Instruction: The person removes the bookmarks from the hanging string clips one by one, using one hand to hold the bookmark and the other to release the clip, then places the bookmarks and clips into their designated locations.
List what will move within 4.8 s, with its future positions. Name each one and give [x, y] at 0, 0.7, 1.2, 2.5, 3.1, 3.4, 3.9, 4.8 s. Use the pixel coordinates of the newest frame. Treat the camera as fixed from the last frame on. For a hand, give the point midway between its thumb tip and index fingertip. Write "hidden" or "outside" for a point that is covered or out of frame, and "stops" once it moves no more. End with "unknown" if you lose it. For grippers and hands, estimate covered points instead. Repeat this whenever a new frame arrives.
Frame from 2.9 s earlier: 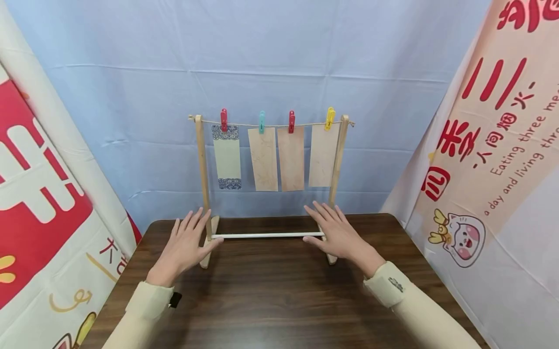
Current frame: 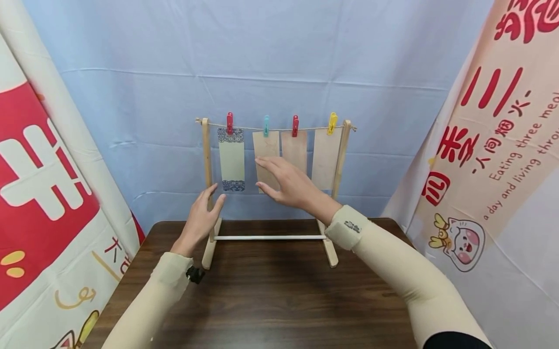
pale bookmark with blue patterned ends: [231, 161] [231, 161] [231, 161] [231, 161] [233, 166] [232, 167] [230, 168] [230, 174]
left hand: [228, 188] [228, 185] [229, 184] [231, 189] [232, 193] [232, 194] [229, 195] [228, 202]
right hand: [262, 172] [247, 150] [238, 134] [236, 117] [235, 119] [236, 121] [238, 122] [242, 115]

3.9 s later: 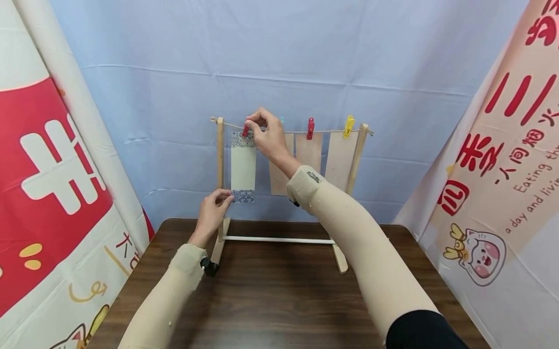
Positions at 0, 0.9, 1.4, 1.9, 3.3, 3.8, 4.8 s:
pale bookmark with blue patterned ends: [244, 169] [244, 175] [241, 180] [238, 186] [233, 206] [230, 214] [220, 223]
red clothespin: [247, 128] [250, 121] [252, 126] [257, 143] [294, 186] [306, 202] [331, 224]
left hand: [240, 195] [240, 202] [238, 207] [235, 214] [227, 234] [224, 243] [212, 252]
right hand: [253, 122] [258, 116] [261, 124] [266, 141] [300, 184] [308, 203] [334, 224]

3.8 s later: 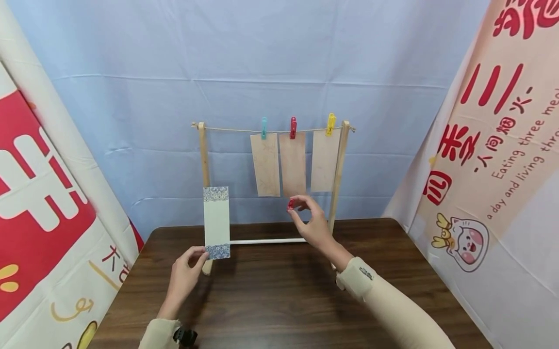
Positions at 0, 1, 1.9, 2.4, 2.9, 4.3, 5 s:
pale bookmark with blue patterned ends: [217, 222] [206, 232] [189, 240] [186, 244] [185, 246] [189, 252] [191, 255]
red clothespin: [293, 205] [320, 224] [338, 233] [342, 238] [347, 240] [350, 250] [351, 251]
left hand: [215, 251] [203, 262] [187, 270] stops
right hand: [295, 205] [322, 224] [341, 233] [347, 237] [351, 239] [355, 248] [356, 252]

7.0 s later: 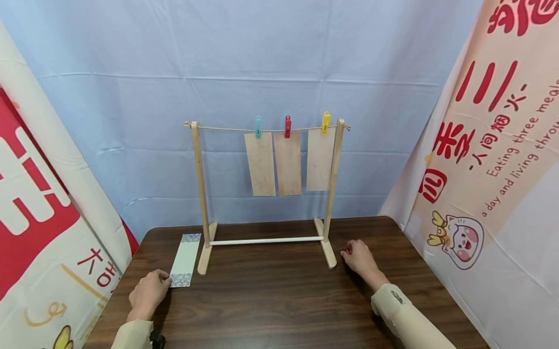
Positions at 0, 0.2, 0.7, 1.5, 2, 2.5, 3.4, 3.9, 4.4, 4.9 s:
pale bookmark with blue patterned ends: [185, 259] [185, 261] [175, 271] stops
left hand: [176, 279] [176, 279] [176, 278] [184, 268] [189, 262] [195, 257] [211, 244] [221, 235] [232, 232] [236, 228]
right hand: [351, 249] [350, 246] [346, 243] [336, 238] [330, 235] [324, 230] [313, 223] [310, 217] [301, 212] [291, 205]

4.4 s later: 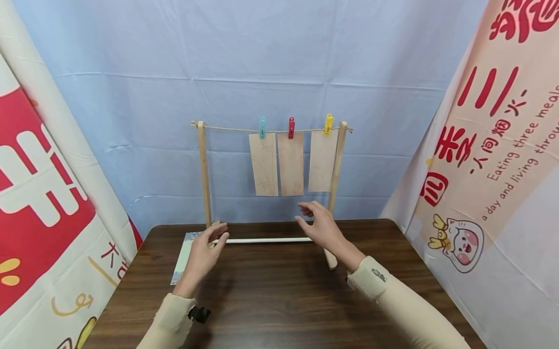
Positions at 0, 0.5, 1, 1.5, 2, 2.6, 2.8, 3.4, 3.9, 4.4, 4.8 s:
left hand: [235, 230] [239, 227] [247, 223] [252, 218] [255, 211] [256, 203] [257, 202] [258, 196] [262, 195] stops
right hand: [303, 212] [294, 205] [293, 196] [289, 187] [284, 172] [281, 158] [280, 155] [275, 139] [271, 131] [270, 126] [268, 124]

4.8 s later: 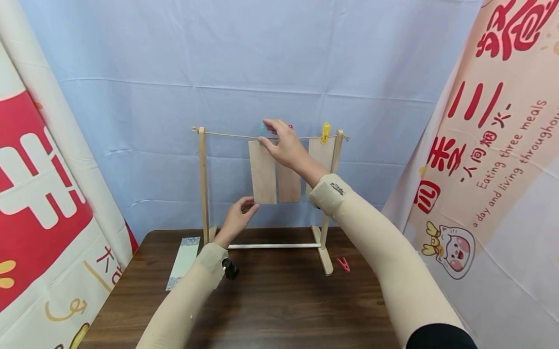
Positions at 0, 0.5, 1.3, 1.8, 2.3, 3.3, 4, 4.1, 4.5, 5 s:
light wooden bookmark: [263, 172] [263, 174] [262, 177] [260, 175] [259, 174] [258, 174] [254, 177] [253, 178] [250, 181] [247, 187]
teal clothespin: [262, 130] [263, 134] [263, 139] [263, 139] [263, 139] [262, 135] [265, 137] [264, 138] [265, 142] [266, 151]
left hand: [264, 202] [264, 205] [260, 207] [258, 206] [257, 204] [256, 204] [253, 209] [252, 210] [250, 212] [246, 217]
right hand: [268, 130] [269, 129] [268, 130] [269, 132] [270, 134] [271, 132] [273, 136] [273, 138] [274, 142] [274, 151]

